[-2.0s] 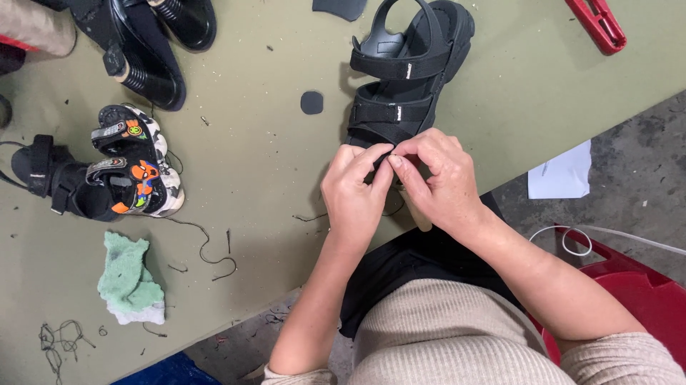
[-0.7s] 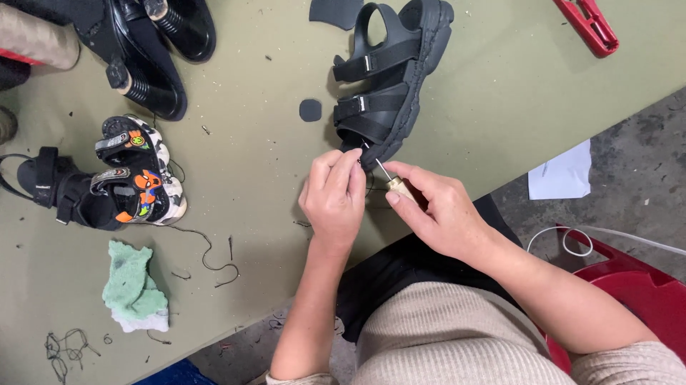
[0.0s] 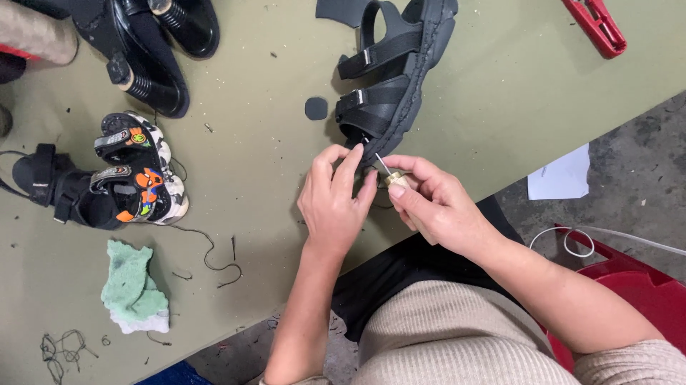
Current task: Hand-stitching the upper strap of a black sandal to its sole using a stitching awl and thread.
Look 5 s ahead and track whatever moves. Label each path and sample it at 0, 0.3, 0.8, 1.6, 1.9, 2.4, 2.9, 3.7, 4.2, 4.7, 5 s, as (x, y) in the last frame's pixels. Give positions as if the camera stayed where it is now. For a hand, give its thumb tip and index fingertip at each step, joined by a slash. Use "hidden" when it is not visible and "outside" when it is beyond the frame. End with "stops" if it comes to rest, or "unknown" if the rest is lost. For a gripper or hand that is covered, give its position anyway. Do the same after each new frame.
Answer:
black strap sandal: (392, 79) (397, 79) (399, 81) (390, 73) (380, 70) (382, 68) (379, 66) (370, 64) (362, 65) stops
wooden-handled stitching awl: (396, 181) (406, 193) (409, 194) (409, 189) (392, 173) (395, 165) (396, 165) (396, 176) (390, 182) (372, 183) (374, 181)
long black thread: (379, 205) (381, 207) (385, 210) (385, 209) (382, 205) (383, 208) (386, 203) (378, 204) (364, 202) (352, 208) (349, 208)
left hand: (370, 164)/(358, 146) (368, 158)/(362, 149) (375, 161)/(369, 151) (372, 157)/(367, 146) (367, 155)/(358, 144) (372, 152)/(363, 141) (372, 149)/(363, 138) (365, 150)/(357, 137) (355, 150)/(347, 137) (334, 149)/(328, 131) (333, 148)/(327, 128)
right hand: (394, 188)/(381, 162) (399, 182)/(387, 152) (399, 176)/(384, 151) (406, 172)/(378, 148) (386, 174)/(385, 135) (381, 170)/(389, 133) (398, 164)/(395, 124) (384, 164)/(380, 119) (377, 165)/(365, 130) (357, 165)/(340, 155) (362, 165)/(344, 156)

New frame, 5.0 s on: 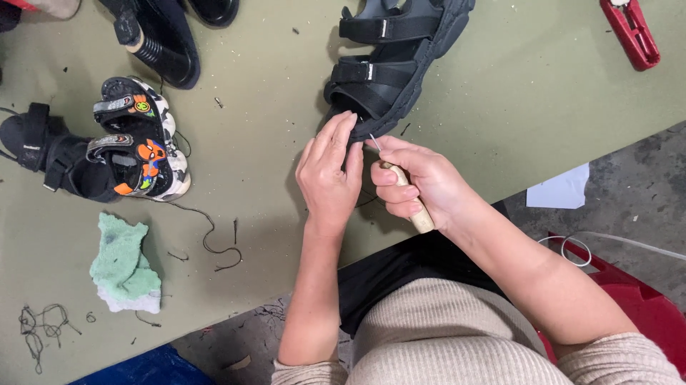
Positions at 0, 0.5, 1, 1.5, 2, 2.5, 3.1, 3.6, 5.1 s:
black strap sandal: (401, 49) (401, 46) (401, 37) (410, 37) (405, 28) (389, 30) (400, 28) (420, 33) (436, 77)
wooden-handled stitching awl: (396, 175) (390, 175) (390, 167) (402, 171) (385, 136) (403, 178) (415, 161) (440, 176) (477, 153)
long black thread: (368, 201) (370, 202) (372, 201) (377, 200) (382, 202) (371, 197) (389, 177) (395, 177) (413, 169)
left hand: (356, 137)/(354, 115) (357, 135)/(353, 114) (359, 136)/(350, 103) (363, 135)/(358, 102) (366, 131)/(360, 106) (349, 119)/(343, 98) (364, 126)/(356, 101) (375, 132)/(370, 106) (393, 159)/(396, 140)
right hand: (385, 157)/(366, 146) (380, 149)/(361, 151) (373, 141)/(360, 145) (387, 140)/(371, 140) (385, 139)/(379, 136) (389, 157)/(368, 118) (415, 162)/(406, 118) (427, 183)/(413, 149) (457, 147)/(475, 106)

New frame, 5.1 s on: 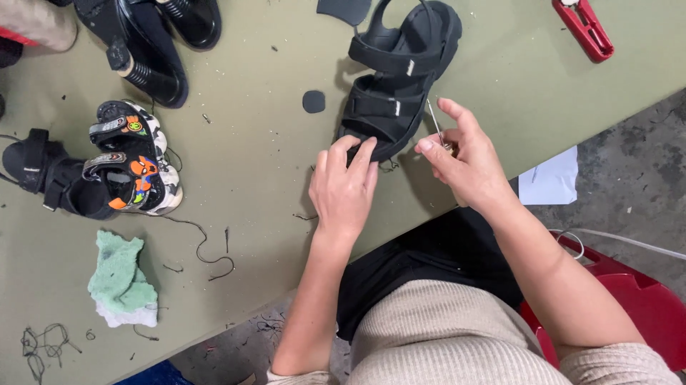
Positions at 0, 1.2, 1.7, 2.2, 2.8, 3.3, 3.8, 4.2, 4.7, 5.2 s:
black strap sandal: (401, 79) (397, 88) (399, 73) (374, 71) (359, 83) (359, 85) (366, 83) (365, 81) (368, 78) (375, 73)
wooden-handled stitching awl: (447, 148) (419, 122) (412, 96) (403, 78) (401, 68) (401, 68) (402, 68) (399, 78) (394, 89) (397, 91)
long black thread: (388, 167) (370, 177) (367, 177) (352, 178) (346, 184) (352, 182) (360, 179) (360, 178) (350, 184) (349, 184)
left hand: (369, 159)/(370, 140) (345, 140)/(351, 135) (332, 124)/(337, 126) (312, 112)/(320, 109) (309, 107)/(315, 103) (308, 107)/(307, 103) (307, 111)/(306, 104) (297, 112)/(297, 108) (282, 116)/(282, 114) (277, 110)/(279, 105)
right hand: (427, 143)/(442, 104) (392, 135)/(397, 133) (382, 108)/(400, 120) (371, 89)/(386, 102) (371, 80)/(388, 97) (371, 80)/(388, 94) (372, 81)/(390, 95) (369, 90)/(387, 107) (366, 101)/(385, 115) (368, 104)/(390, 118)

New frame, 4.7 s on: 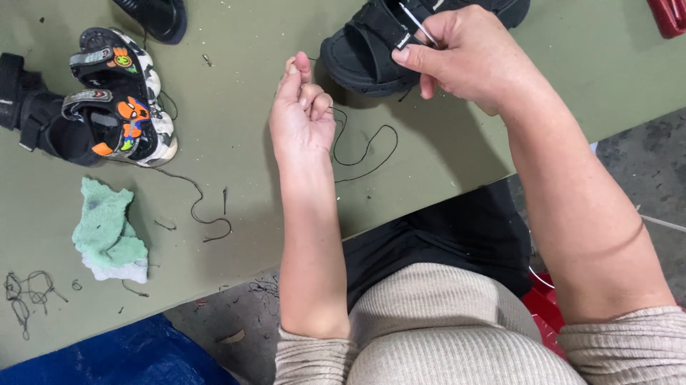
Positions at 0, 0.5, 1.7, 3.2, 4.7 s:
black strap sandal: (405, 26) (414, 20) (430, 21) (426, 14) (402, 11)
wooden-handled stitching awl: (434, 43) (437, 47) (462, 26) (459, 19) (468, 32)
long black thread: (362, 154) (362, 154) (300, 106) stops
left hand: (293, 67)/(292, 65) (288, 59)/(291, 53) (405, 98)/(416, 96) (402, 104)/(403, 107) (393, 108)/(392, 83)
right hand: (397, 56)/(419, 75) (399, 60)/(423, 80) (421, 49)/(456, 66) (420, 42)/(459, 58) (426, 62)/(424, 48)

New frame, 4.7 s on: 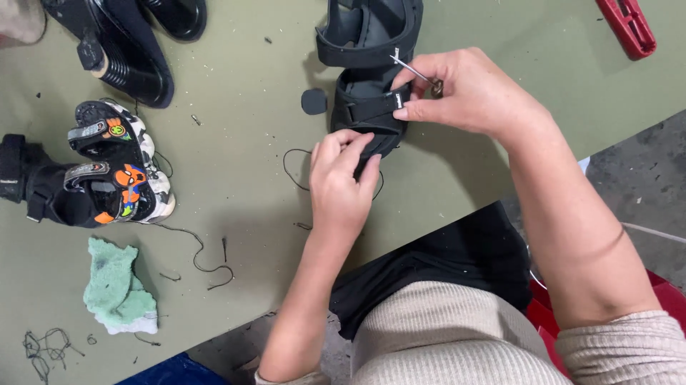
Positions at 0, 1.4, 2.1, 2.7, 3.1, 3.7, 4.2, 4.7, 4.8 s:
black strap sandal: (371, 71) (372, 80) (375, 68) (378, 65) (391, 63) (352, 45) (366, 54) (376, 53) (375, 54)
wooden-handled stitching awl: (435, 86) (449, 193) (452, 189) (456, 197) (466, 208) (424, 195) (444, 191) stops
long black thread: (286, 163) (237, 190) (219, 186) stops
left hand: (373, 157)/(370, 135) (191, 210)/(187, 203) (370, 158)/(370, 134) (363, 146)/(372, 125) (353, 159)/(355, 132) (350, 153)/(338, 125) (375, 158)/(365, 130) (387, 159)/(380, 131) (390, 155)/(380, 131)
right hand: (399, 115)/(395, 102) (442, 200)/(439, 195) (442, 199)/(434, 175) (453, 206)/(438, 179) (464, 224)/(448, 187) (424, 212)/(407, 172) (448, 208)/(428, 170) (448, 212)/(431, 169) (443, 210)/(428, 169)

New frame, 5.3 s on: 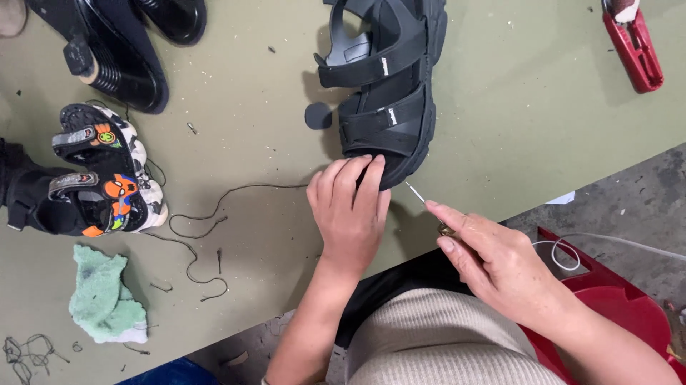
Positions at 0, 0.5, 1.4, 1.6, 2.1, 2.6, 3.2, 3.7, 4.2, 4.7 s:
black strap sandal: (386, 88) (389, 86) (389, 101) (390, 99) (393, 100) (398, 102) (396, 97) (397, 96) (397, 89) (394, 85)
wooden-handled stitching awl: (446, 229) (441, 228) (443, 240) (444, 240) (446, 237) (452, 234) (446, 223) (454, 226) (452, 215) (454, 201)
left hand: (362, 176)/(380, 160) (363, 173)/(383, 161) (373, 189)/(384, 175) (368, 190)/(386, 176) (370, 191)/(385, 189) (382, 190)/(395, 183) (384, 177)/(395, 171) (388, 178)/(401, 170) (386, 177)/(400, 166) (389, 176)/(401, 164)
right hand: (445, 243)/(428, 203) (439, 242)/(426, 202) (442, 257)/(428, 216) (443, 256)/(428, 214) (447, 247)/(433, 212) (448, 248)/(441, 214) (445, 235)/(441, 209) (461, 234)/(438, 212) (445, 225)/(437, 197) (454, 209)/(444, 185)

